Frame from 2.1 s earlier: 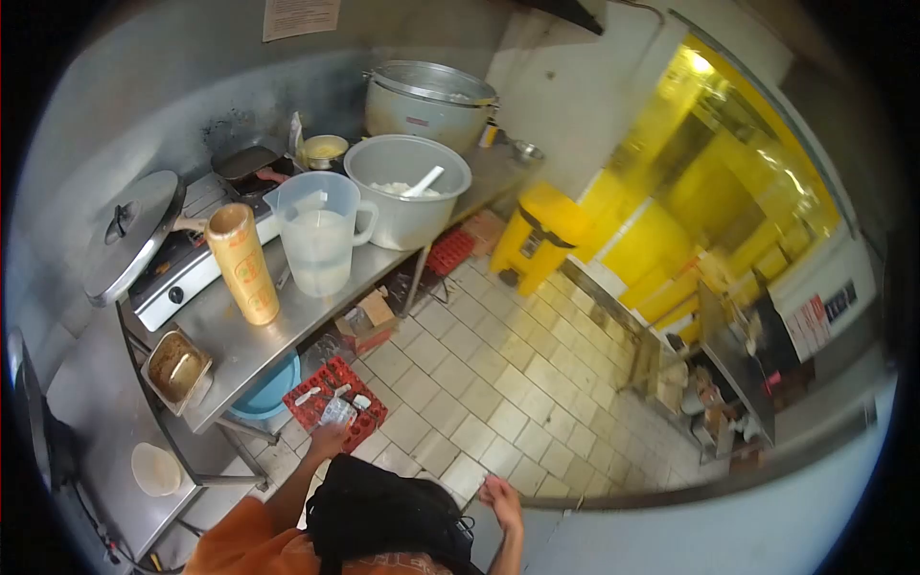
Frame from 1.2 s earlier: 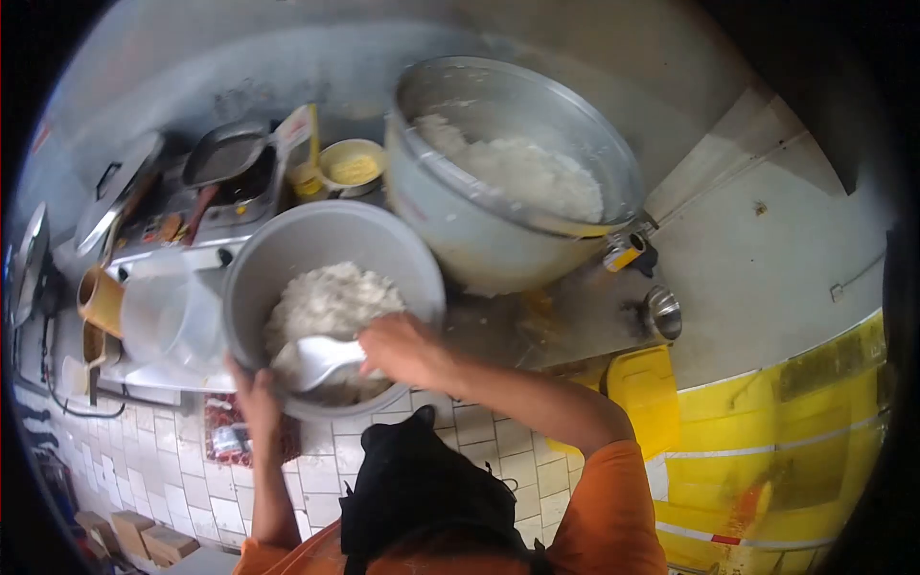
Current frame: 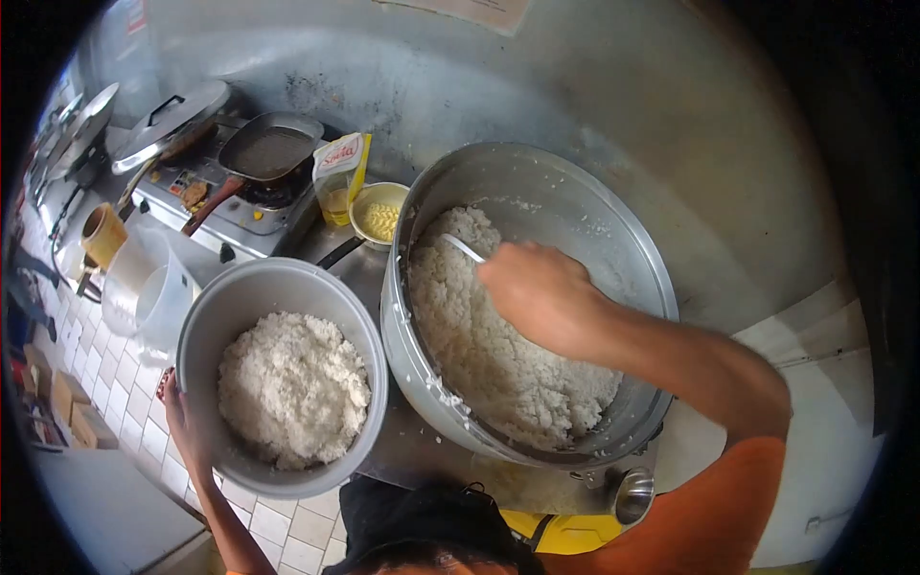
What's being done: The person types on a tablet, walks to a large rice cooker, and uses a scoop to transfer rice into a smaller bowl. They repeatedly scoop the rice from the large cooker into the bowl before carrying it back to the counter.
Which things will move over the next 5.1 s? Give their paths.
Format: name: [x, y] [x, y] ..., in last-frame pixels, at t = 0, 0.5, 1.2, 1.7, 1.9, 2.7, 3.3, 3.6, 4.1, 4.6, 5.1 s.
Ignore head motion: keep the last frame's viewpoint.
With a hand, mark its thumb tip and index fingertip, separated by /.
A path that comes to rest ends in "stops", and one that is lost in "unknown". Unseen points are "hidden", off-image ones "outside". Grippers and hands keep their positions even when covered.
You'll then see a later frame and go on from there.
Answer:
white plastic rice paddle: [464, 250] [471, 259] [486, 242] [621, 286] [557, 255] [549, 294] [558, 317] [554, 326] [415, 393] [230, 459] [213, 405]
gray metal rice bowl: [283, 377] [279, 379] [270, 376] [281, 377] [284, 375] [283, 372] [281, 375] [279, 378] [267, 387] [247, 397] [253, 398]
left hand: [182, 392]/[177, 373] [181, 394]/[176, 374] [178, 388]/[178, 373] [182, 392]/[178, 375] [182, 389]/[178, 375] [188, 388]/[163, 367] [190, 407]/[168, 373] [191, 405]/[169, 373] [190, 397]/[170, 373] [179, 397]/[167, 374] [195, 412]/[171, 382]
right hand: [520, 282]/[518, 285] [503, 279]/[500, 274] [520, 266]/[521, 257] [633, 293]/[638, 289] [574, 260]/[581, 262] [545, 285]/[559, 302] [553, 300]/[566, 323] [555, 315]/[556, 327] [512, 354]/[495, 335] [280, 477]/[287, 470] [250, 424]/[254, 421]

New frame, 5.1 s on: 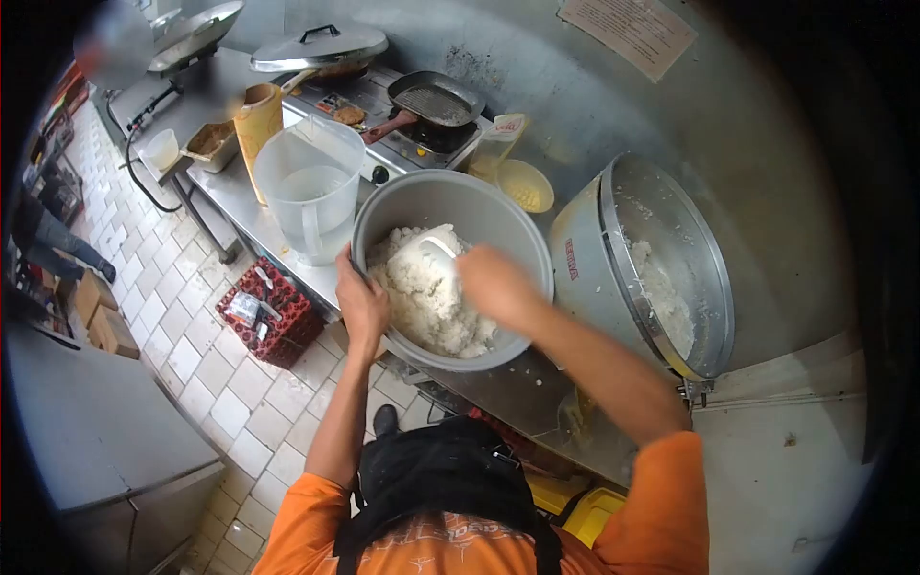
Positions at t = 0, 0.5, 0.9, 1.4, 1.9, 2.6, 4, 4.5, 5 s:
white plastic rice paddle: [446, 254] [435, 241] [428, 240] [713, 251] [675, 294] [659, 288] [666, 294] [666, 308] [654, 257]
right hand: [473, 278]/[467, 281] [444, 254]/[447, 254] [443, 243]/[446, 242] [729, 290]/[724, 281] [712, 307]/[700, 299] [687, 298]/[680, 284] [657, 279]/[657, 288] [674, 306]/[678, 311] [653, 255]/[656, 260]

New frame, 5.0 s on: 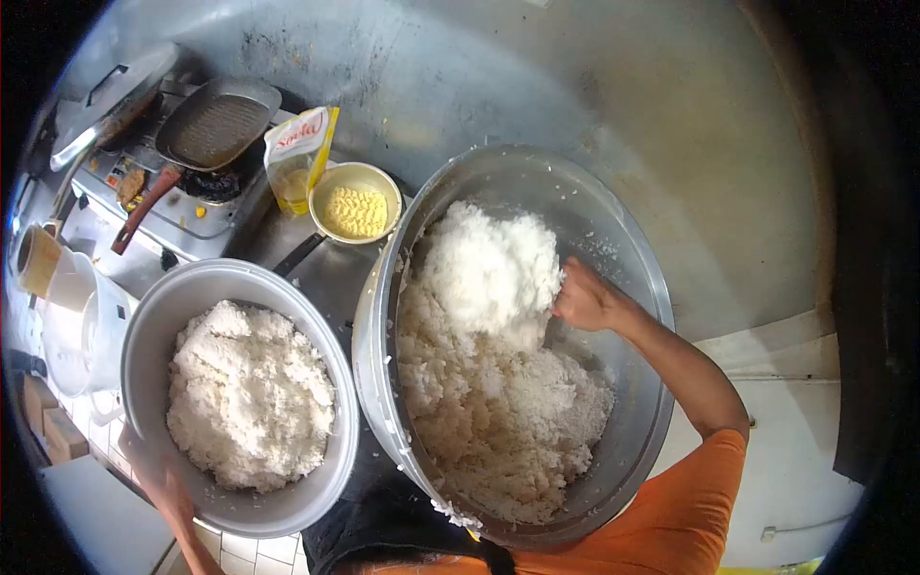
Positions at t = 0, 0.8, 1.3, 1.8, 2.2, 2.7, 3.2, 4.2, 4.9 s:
white plastic rice paddle: [553, 293] [563, 368] [587, 376] [446, 368] [262, 340] [221, 381] [272, 407] stops
left hand: [163, 463]/[128, 424] [164, 460]/[131, 421] [160, 456]/[129, 420] [161, 459]/[129, 423] [141, 450]/[128, 426] [257, 537]/[252, 530] outside outside unknown
right hand: [547, 303]/[554, 307] [602, 383]/[595, 377] [595, 419]/[592, 414] [608, 464]/[604, 472] [332, 502]/[301, 471] [206, 480]/[194, 450] unknown

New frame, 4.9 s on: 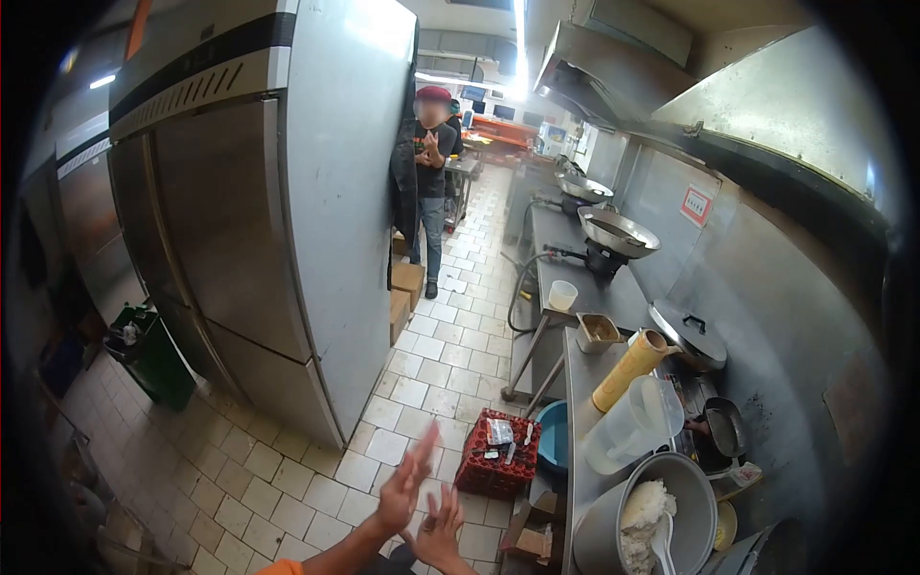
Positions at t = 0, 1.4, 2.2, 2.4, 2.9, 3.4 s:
white plastic rice paddle: [663, 543] [663, 543] [663, 543] [662, 539] [675, 532] [696, 500]
left hand: [410, 466]/[429, 441] [427, 482]/[424, 463] [416, 497]/[410, 484] [465, 492]/[467, 480] [639, 491]/[631, 464] [637, 481]/[635, 470]
right hand: [418, 532]/[437, 501] [514, 533]/[526, 516] [654, 545]/[672, 518] [663, 548]/[678, 538] [700, 536]/[710, 528] [721, 477]/[717, 492]

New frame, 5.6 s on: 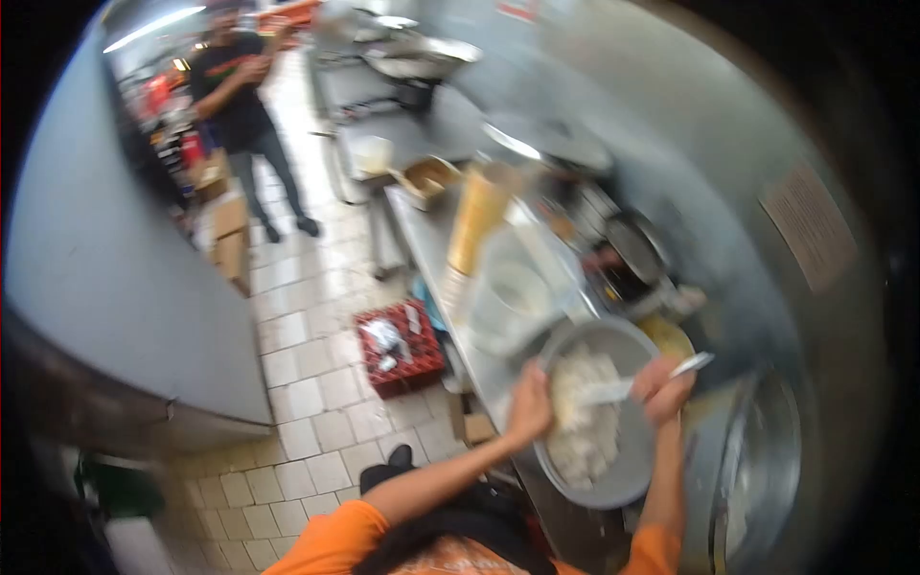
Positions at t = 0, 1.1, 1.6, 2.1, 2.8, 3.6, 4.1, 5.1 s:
white plastic rice paddle: [625, 387] [608, 394] [637, 362] [606, 369] [599, 390] [631, 415] [751, 487] hidden
gray metal rice bowl: [592, 411] [587, 376] [583, 373] [596, 392] [601, 404] [595, 405] [581, 403] hidden
left hand: [539, 372]/[539, 358] [555, 379]/[553, 364] [557, 373]/[552, 357] [543, 370]/[544, 358] [552, 375]/[535, 347] [549, 377]/[537, 344] [536, 373]/[529, 349] unknown
right hand: [666, 360]/[660, 384] [633, 376]/[632, 373] [644, 338]/[644, 338] [608, 354]/[607, 360] [611, 369]/[611, 384] [638, 459]/[642, 451] [753, 502]/[753, 499] unknown

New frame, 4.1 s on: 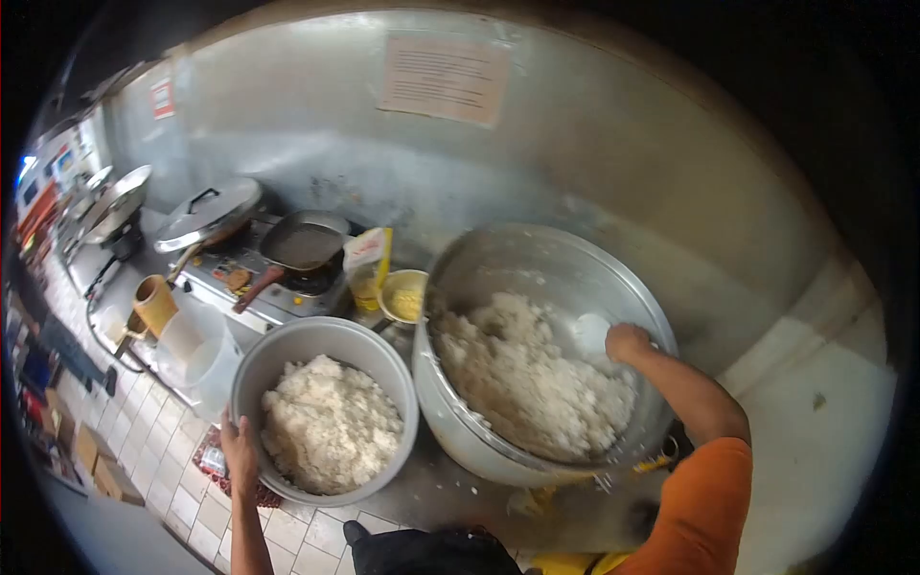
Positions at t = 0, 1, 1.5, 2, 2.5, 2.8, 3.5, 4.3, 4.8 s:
white plastic rice paddle: [597, 336] hidden hidden hidden [311, 359] [551, 276] [622, 396] [624, 402] [641, 383]
gray metal rice bowl: [325, 411] hidden hidden [304, 418] [313, 413] [324, 410] [329, 415] hidden hidden

